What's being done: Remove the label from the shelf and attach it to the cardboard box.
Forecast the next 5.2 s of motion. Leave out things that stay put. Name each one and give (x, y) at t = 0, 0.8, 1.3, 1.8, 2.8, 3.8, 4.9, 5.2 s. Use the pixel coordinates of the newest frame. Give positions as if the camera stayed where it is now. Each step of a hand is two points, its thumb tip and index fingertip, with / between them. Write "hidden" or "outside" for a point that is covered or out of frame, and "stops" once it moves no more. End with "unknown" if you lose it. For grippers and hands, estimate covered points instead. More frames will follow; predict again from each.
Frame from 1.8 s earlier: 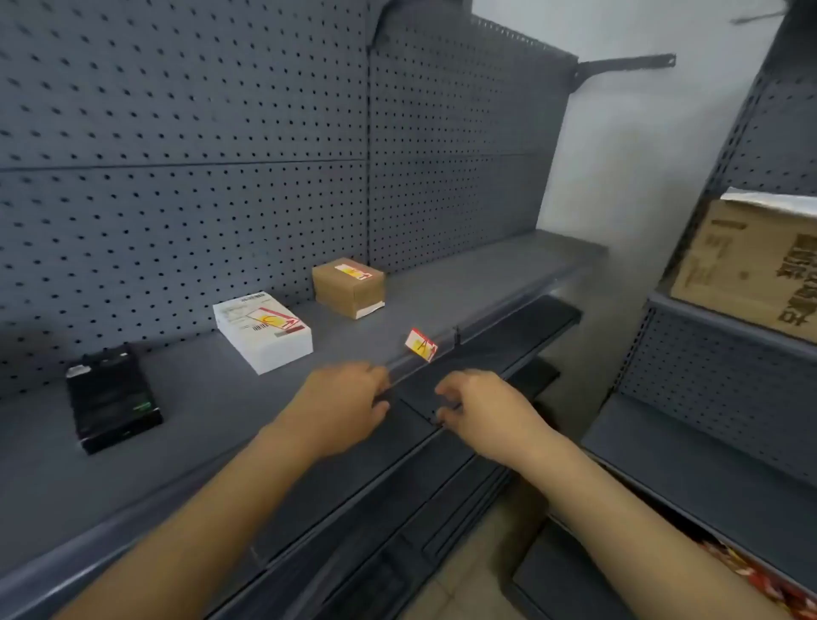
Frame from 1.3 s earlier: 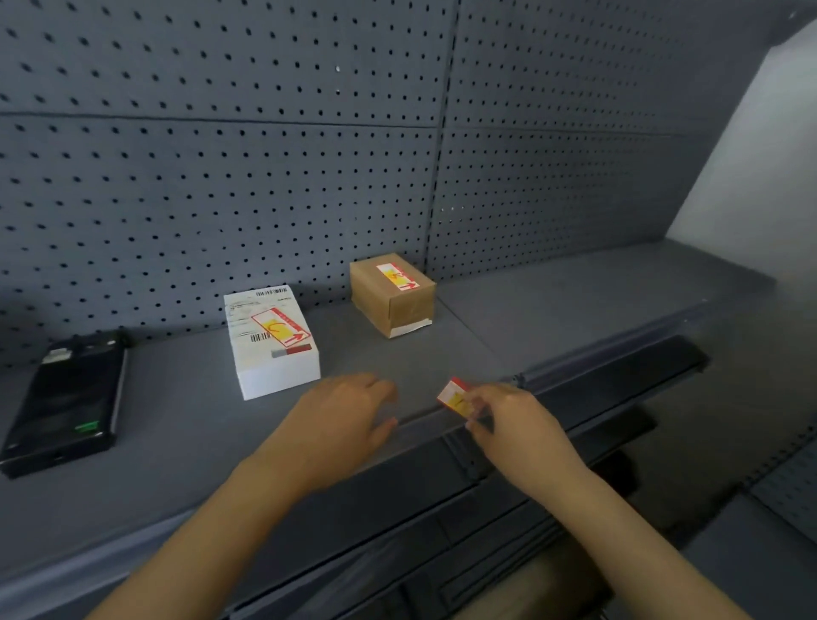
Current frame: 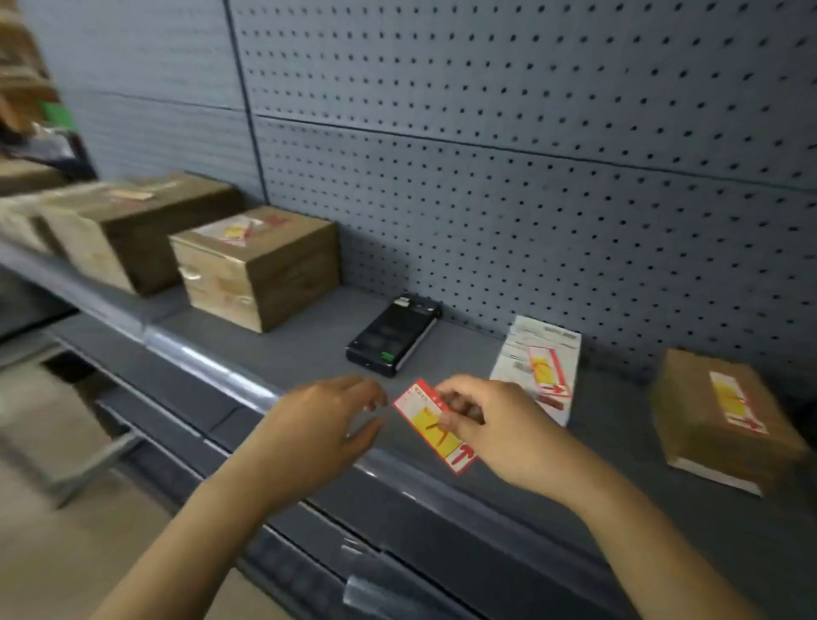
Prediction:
red and yellow label marked A: (434, 427) outside outside outside outside outside outside hidden
left hand: (387, 420)/(390, 407) outside outside outside outside outside outside outside
right hand: (436, 412)/(422, 401) outside outside outside outside outside outside outside

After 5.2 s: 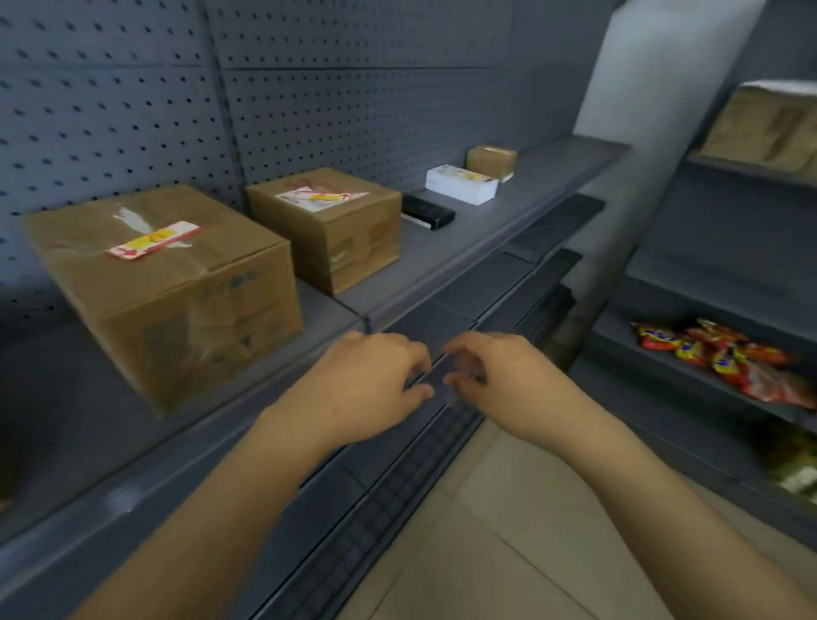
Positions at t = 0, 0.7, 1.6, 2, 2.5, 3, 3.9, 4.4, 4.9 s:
red and yellow label marked B: hidden (500, 151) (500, 151) (500, 151) (493, 148) (501, 151) (501, 141) (516, 211) (507, 297)
left hand: (440, 376)/(437, 352) (566, 248)/(557, 242) (564, 174)/(557, 170) (530, 162)/(525, 159) (519, 151)/(511, 157) (514, 153)/(505, 155) (507, 153)/(495, 150) (529, 234)/(519, 225) (517, 296)/(493, 296)
right hand: (446, 375)/(440, 344) (580, 256)/(578, 249) (579, 182)/(571, 179) (539, 175)/(534, 173) (492, 148)/(495, 151) (498, 151)/(495, 148) (502, 140)/(496, 143) (521, 221)/(523, 210) (504, 290)/(504, 296)

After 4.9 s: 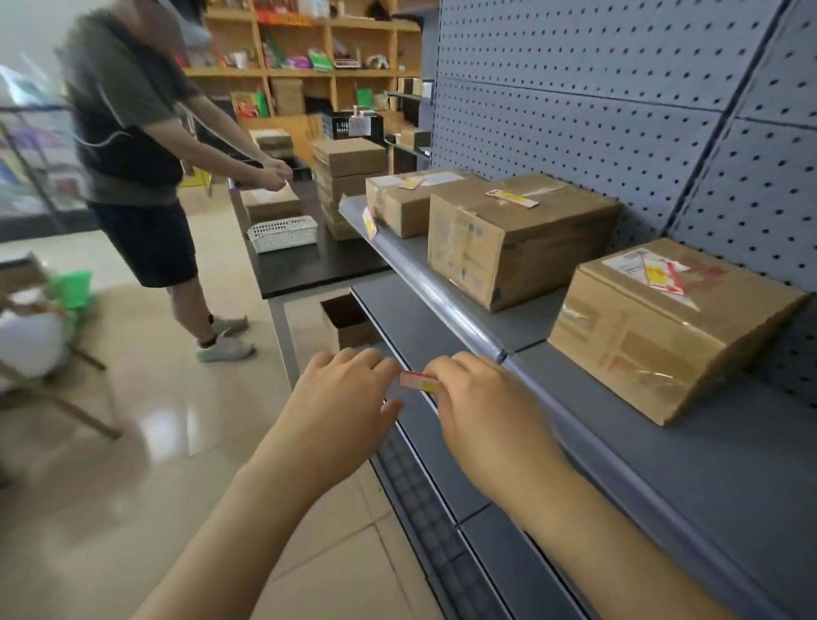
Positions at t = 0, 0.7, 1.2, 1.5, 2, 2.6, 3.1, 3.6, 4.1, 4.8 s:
red and yellow label marked B: (420, 381) (409, 270) (425, 271) (438, 278) (447, 289) (445, 288) (444, 296) (440, 299) (431, 291) (431, 291)
left hand: (415, 389)/(414, 353) (383, 259)/(392, 244) (385, 269)/(395, 263) (383, 287)/(400, 280) (409, 279)/(423, 277) (401, 285)/(412, 286) (390, 289)/(405, 290) (398, 275)/(416, 277) (444, 277)/(459, 278) (641, 472)/(672, 478)
right hand: (438, 389)/(426, 383) (412, 259)/(403, 255) (418, 258)/(415, 258) (434, 263)/(432, 260) (441, 277)/(438, 270) (435, 273)/(435, 270) (431, 272)/(432, 268) (429, 279)/(445, 261) (445, 294)/(463, 286) (654, 513)/(685, 507)

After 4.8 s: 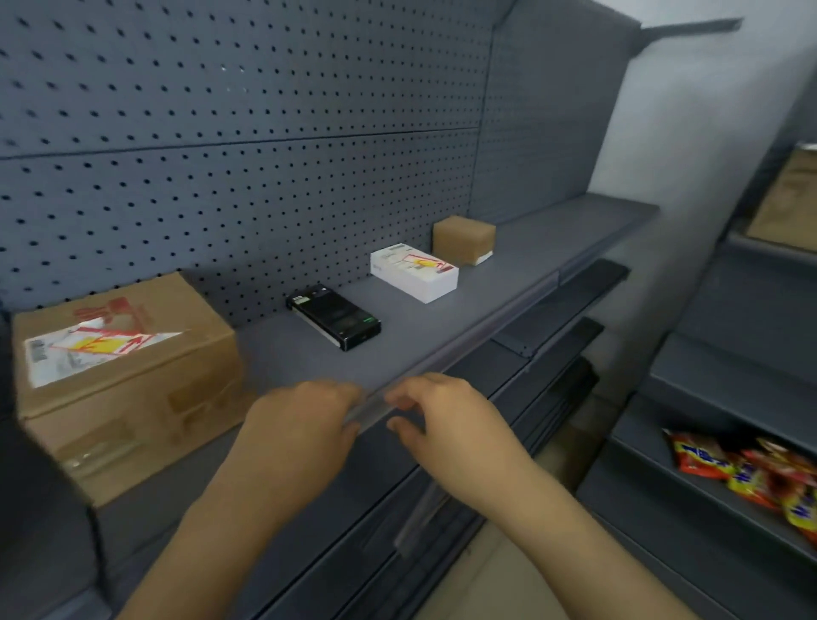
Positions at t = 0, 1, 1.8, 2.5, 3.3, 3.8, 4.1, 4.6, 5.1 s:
red and yellow label marked C: (424, 262) (424, 262) (431, 256) (424, 252) (367, 319) (202, 426) (194, 454) (203, 464) (205, 468)
left hand: (364, 413)/(363, 397) (430, 259)/(428, 246) (413, 246)/(406, 240) (411, 256)/(408, 245) (361, 335)/(347, 323) (178, 453)/(175, 422) (169, 501)/(171, 491) (188, 506)/(209, 483) (191, 503)/(199, 508)
right hand: (393, 413)/(384, 396) (458, 263)/(448, 256) (432, 251)/(432, 248) (431, 251)/(427, 248) (371, 317)/(362, 315) (212, 422)/(202, 418) (206, 450)/(197, 451) (213, 463)/(209, 460) (221, 466)/(215, 462)

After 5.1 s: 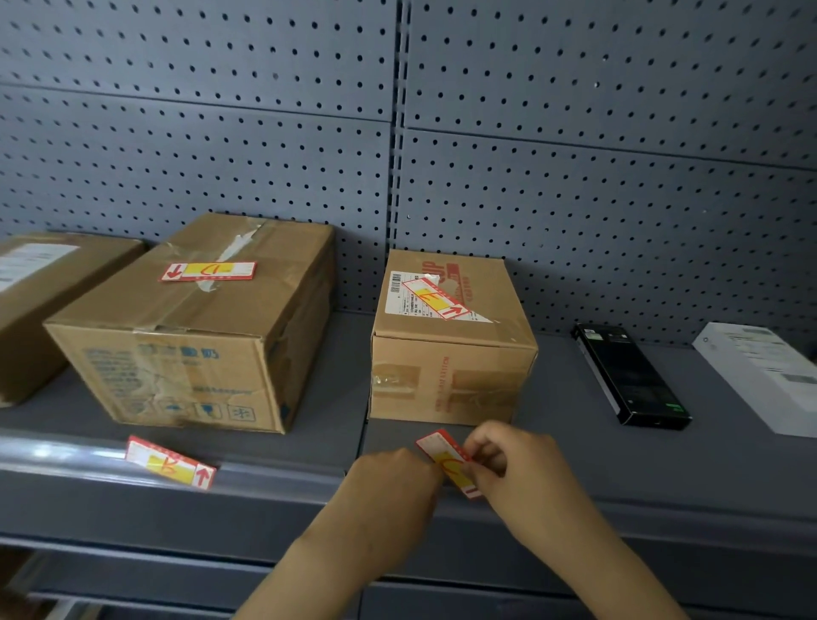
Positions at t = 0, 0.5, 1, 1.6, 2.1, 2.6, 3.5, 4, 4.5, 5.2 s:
red and yellow label marked C: (451, 464) (443, 475) (442, 491) (426, 491) stops
red and yellow label marked D: (208, 271) (208, 271) (208, 271) (208, 271) (208, 271) (197, 272) (228, 233) (279, 247) (493, 381) (758, 487)
left hand: (421, 476)/(422, 482) (420, 491)/(420, 503) (416, 496)/(428, 498) (261, 399)/(273, 395) (115, 246)/(130, 241) (157, 214)/(177, 204) (159, 226)/(173, 243) (216, 299)/(221, 266) (389, 426)/(413, 390) (607, 538)/(644, 509)
right hand: (458, 467)/(461, 465) (453, 480)/(454, 479) (446, 485)/(431, 469) (324, 396)/(310, 384) (179, 260)/(178, 249) (162, 255)/(172, 248) (214, 231)/(204, 221) (276, 247)/(261, 216) (512, 391)/(496, 354) (792, 490)/(779, 483)

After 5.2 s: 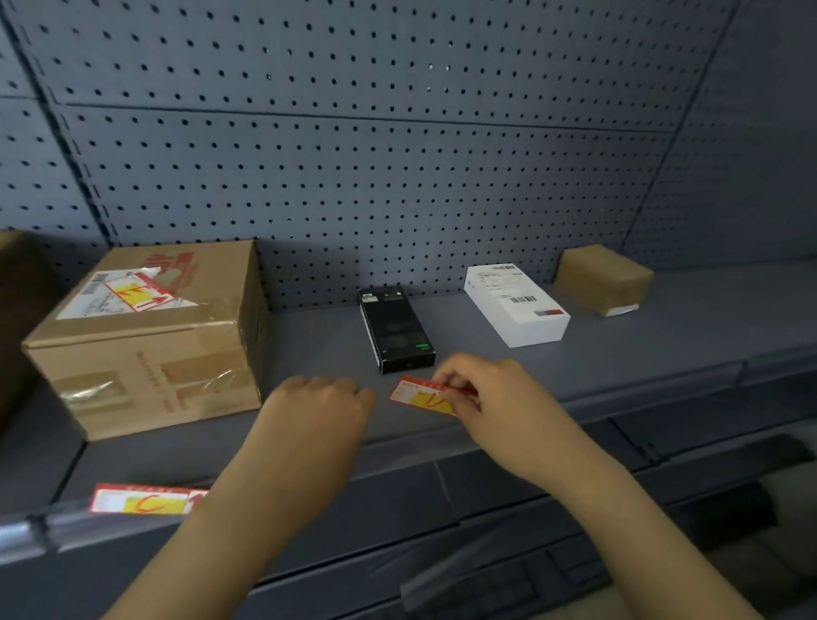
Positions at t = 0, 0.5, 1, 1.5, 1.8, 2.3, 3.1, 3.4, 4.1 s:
red and yellow label marked D: (426, 396) (464, 403) (442, 403) (441, 407) (440, 432) (418, 422) stops
red and yellow label marked E: (138, 291) (138, 291) (138, 291) (138, 291) (138, 291) (138, 291) (138, 291) (134, 292) (163, 293)
left hand: (316, 483)/(340, 445) (402, 507)/(420, 469) (410, 498)/(433, 468) (411, 502)/(430, 466) (411, 517)/(432, 486) (330, 497)/(343, 457) (37, 306)/(52, 271) (50, 272)/(54, 249) (56, 325)/(46, 288)
right hand: (443, 391)/(432, 388) (481, 395)/(472, 394) (459, 400)/(454, 395) (456, 406)/(451, 399) (446, 424)/(444, 423) (398, 427)/(381, 403) (155, 317)/(167, 305) (112, 277)/(145, 276) (119, 292)/(135, 274)

